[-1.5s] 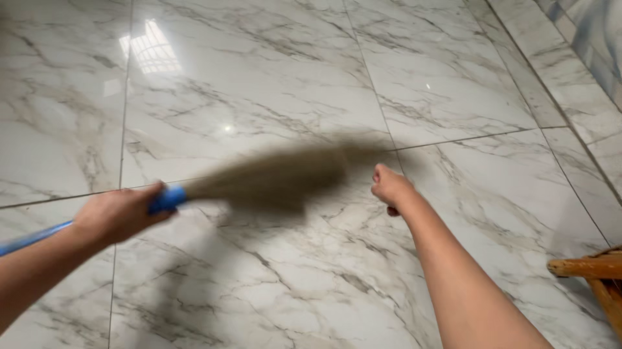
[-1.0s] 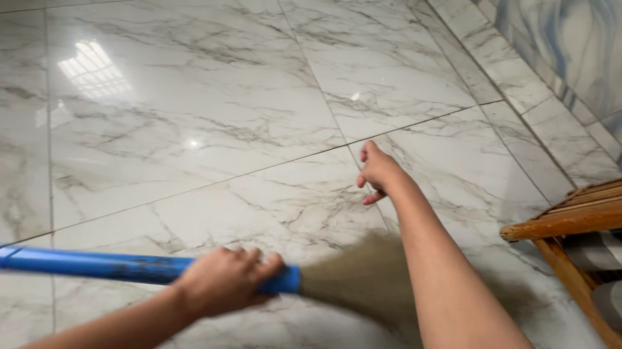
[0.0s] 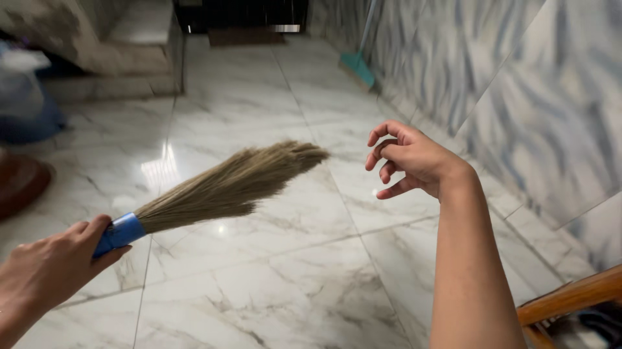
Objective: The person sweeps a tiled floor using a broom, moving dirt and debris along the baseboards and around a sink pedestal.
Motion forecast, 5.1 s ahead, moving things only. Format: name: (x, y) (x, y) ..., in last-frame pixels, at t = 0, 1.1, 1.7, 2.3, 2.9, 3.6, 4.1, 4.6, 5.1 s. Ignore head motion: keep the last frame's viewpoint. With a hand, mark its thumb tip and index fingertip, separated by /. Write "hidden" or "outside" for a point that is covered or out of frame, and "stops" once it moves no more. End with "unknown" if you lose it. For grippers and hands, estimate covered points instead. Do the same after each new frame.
grass broom with blue handle: (134, 226) (281, 200) (412, 247) (407, 232) (373, 193) (317, 172) (342, 249) (335, 242) (308, 205)
left hand: (122, 249)/(97, 236) (276, 215)/(260, 198) (402, 256)/(405, 237) (401, 243)/(405, 224) (380, 203)/(366, 188) (323, 179)/(307, 172) (333, 255)/(341, 238) (332, 251)/(330, 233) (310, 214)/(298, 200)
right hand: (383, 160)/(373, 149) (516, 126)/(489, 100) (481, 164)/(478, 155) (522, 224)/(514, 216) (500, 206)/(492, 198) (504, 172)/(499, 161) (409, 221)/(400, 202) (420, 210)/(418, 198) (445, 228)/(443, 217)

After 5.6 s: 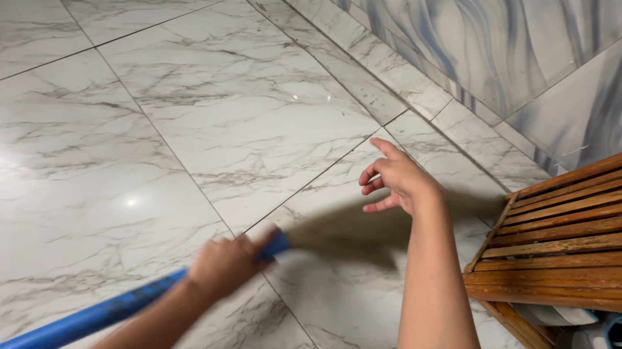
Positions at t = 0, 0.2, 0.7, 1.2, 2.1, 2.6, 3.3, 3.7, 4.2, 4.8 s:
grass broom with blue handle: (280, 239) (205, 180) (354, 243) (126, 131) (35, 244) outside outside outside hidden hidden
left hand: (274, 263)/(272, 224) (213, 200)/(191, 177) (343, 262)/(344, 229) (145, 144)/(117, 152) (48, 268)/(21, 259) outside outside outside unknown
right hand: (374, 172)/(377, 141) (378, 183)/(374, 156) (352, 178)/(342, 150) (362, 157)/(347, 153) (222, 158)/(205, 163) (203, 175)/(189, 181) (85, 171)/(99, 165) unknown

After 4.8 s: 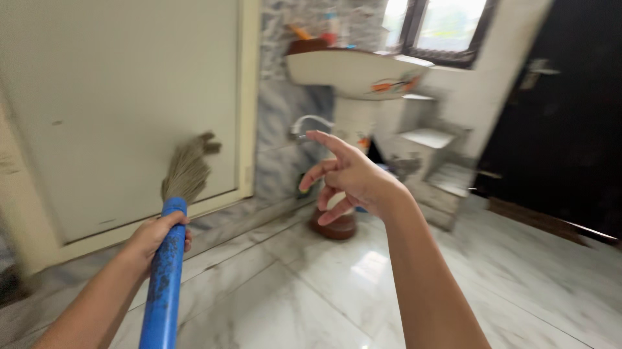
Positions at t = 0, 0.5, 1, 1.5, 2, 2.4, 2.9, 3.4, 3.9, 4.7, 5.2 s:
grass broom with blue handle: (175, 205) outside outside outside outside outside outside (83, 330) outside outside outside
left hand: (186, 219)/(183, 226) outside outside outside outside outside outside (118, 321)/(110, 331) outside outside outside
right hand: (327, 186)/(311, 137) (144, 249)/(127, 198) outside outside/(94, 330) outside outside outside (254, 310)/(226, 298) outside outside outside

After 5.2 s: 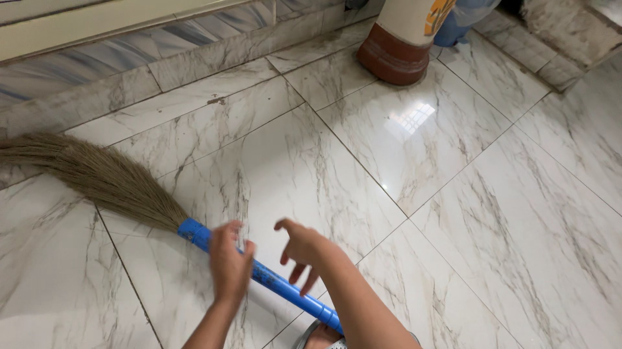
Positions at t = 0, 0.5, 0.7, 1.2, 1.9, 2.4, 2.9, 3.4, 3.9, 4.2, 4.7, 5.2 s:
grass broom with blue handle: (186, 228) (186, 228) (186, 228) (168, 214) (202, 201) (164, 189) (147, 183) (152, 191) (147, 184) (152, 187) (154, 182) (146, 178)
left hand: (249, 242)/(238, 223) (287, 245)/(281, 242) (282, 255)/(275, 261) (262, 250)/(262, 245) (281, 264)/(287, 253) (244, 261)/(250, 253) (242, 250)/(245, 255) (251, 251)/(250, 260) (247, 246)/(246, 254) (244, 240)/(246, 247) (226, 247)/(222, 255) (223, 252)/(220, 253)
right hand: (297, 254)/(273, 226) (274, 250)/(274, 215) (281, 255)/(277, 224) (308, 233)/(285, 213) (284, 258)/(280, 208) (248, 264)/(252, 222) (238, 264)/(245, 212) (245, 276)/(251, 219) (239, 269)/(253, 205) (236, 260)/(245, 200) (219, 267)/(232, 204) (221, 268)/(233, 221)

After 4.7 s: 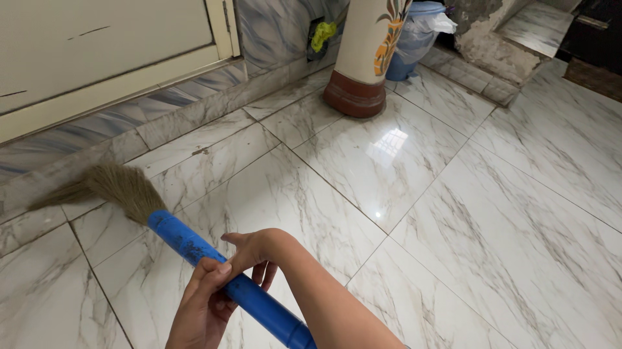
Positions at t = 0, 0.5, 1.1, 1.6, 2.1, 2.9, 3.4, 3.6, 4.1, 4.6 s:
grass broom with blue handle: (157, 220) (150, 218) (173, 227) (76, 298) (195, 204) (92, 274) (274, 172) (281, 156) (249, 175) (317, 137)
left hand: (223, 267)/(220, 275) (221, 272)/(218, 274) (178, 259)/(188, 268) (129, 276)/(128, 289) (223, 210)/(218, 215) (132, 260)/(122, 277) (284, 189)/(265, 185) (290, 178)/(278, 174) (267, 190)/(244, 193) (320, 158)/(310, 155)
right hand: (218, 285)/(226, 233) (220, 287)/(228, 250) (230, 296)/(239, 262) (224, 317)/(216, 279) (242, 271)/(251, 244) (183, 308)/(184, 272) (276, 239)/(294, 225) (264, 234)/(293, 218) (284, 237)/(291, 224) (283, 199)/(300, 197)

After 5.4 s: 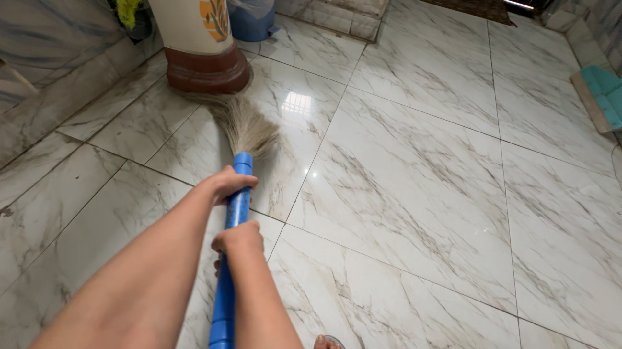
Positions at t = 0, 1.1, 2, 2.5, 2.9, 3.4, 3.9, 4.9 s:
grass broom with blue handle: (243, 159) hidden (79, 307) (138, 212) (106, 306) (267, 177) (34, 305) (50, 273)
left hand: (255, 187)/(242, 183) outside (123, 288)/(108, 309) (169, 218)/(159, 223) (142, 290)/(127, 312) (271, 199)/(259, 198) (79, 286)/(75, 298) (92, 262)/(92, 276)
right hand: (209, 243)/(226, 239) outside outside/(187, 329) (205, 329)/(227, 292) outside/(213, 327) (220, 263)/(248, 252) outside/(149, 323) outside/(148, 323)

